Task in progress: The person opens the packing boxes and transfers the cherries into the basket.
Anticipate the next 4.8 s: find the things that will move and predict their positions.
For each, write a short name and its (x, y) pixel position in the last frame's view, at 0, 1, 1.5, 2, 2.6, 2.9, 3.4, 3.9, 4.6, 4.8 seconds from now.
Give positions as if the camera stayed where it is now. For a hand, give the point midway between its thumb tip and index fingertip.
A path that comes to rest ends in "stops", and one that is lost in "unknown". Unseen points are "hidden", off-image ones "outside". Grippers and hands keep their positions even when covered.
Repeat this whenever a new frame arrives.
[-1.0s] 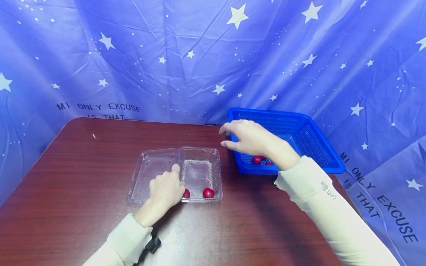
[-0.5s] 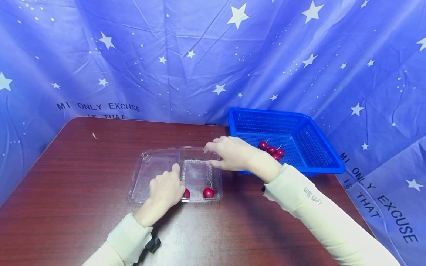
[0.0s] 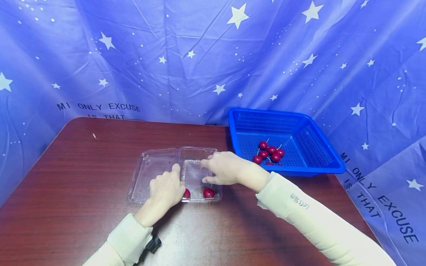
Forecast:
red cherry: (208, 193) (207, 193) (204, 192) (203, 192) (201, 190) (200, 189) (200, 188) (202, 183) (208, 166) (209, 163)
right hand: (207, 175) (211, 193) (209, 193) (210, 191) (206, 189) (205, 189) (205, 189) (207, 185) (211, 170) (212, 166)

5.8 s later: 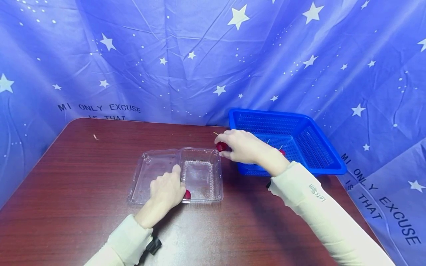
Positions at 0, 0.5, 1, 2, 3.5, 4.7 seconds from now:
red cherry: (222, 146) (236, 138) (255, 132) (288, 132) (288, 153) hidden
right hand: (223, 150) (237, 141) (257, 134) (290, 135) (291, 154) (288, 155)

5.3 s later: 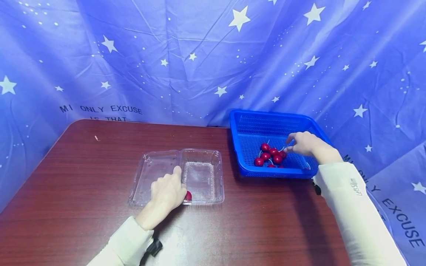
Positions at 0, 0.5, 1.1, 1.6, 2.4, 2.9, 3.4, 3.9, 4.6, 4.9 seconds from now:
red cherry: (188, 196) (188, 196) (188, 196) (188, 196) (188, 196) (188, 196) (188, 196) (188, 198) (194, 196) (198, 191)
right hand: (290, 147) (288, 138) (269, 128) (245, 130) (209, 166) (202, 189) (199, 198) (197, 200) (200, 199) (203, 196)

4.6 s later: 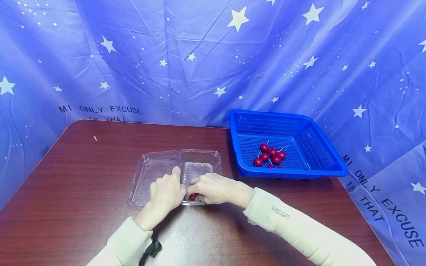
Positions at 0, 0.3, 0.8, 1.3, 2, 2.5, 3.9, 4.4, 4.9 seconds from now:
red cherry: (193, 197) (197, 191) (199, 191) (202, 190) (201, 183) (203, 177) (238, 137) (249, 130) (261, 130)
right hand: (199, 200) (202, 196) (204, 193) (208, 193) (206, 188) (208, 181) (240, 140) (251, 134) (263, 133)

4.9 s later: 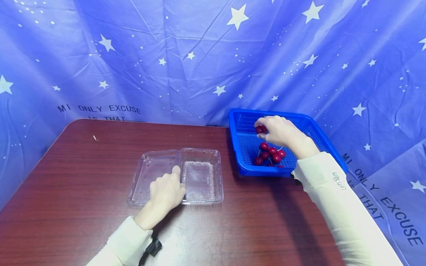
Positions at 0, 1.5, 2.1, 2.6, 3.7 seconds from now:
red cherry: (261, 129) (277, 141) (276, 149) (276, 151) hidden
right hand: (263, 132) (279, 145) (277, 150) (278, 149) unknown

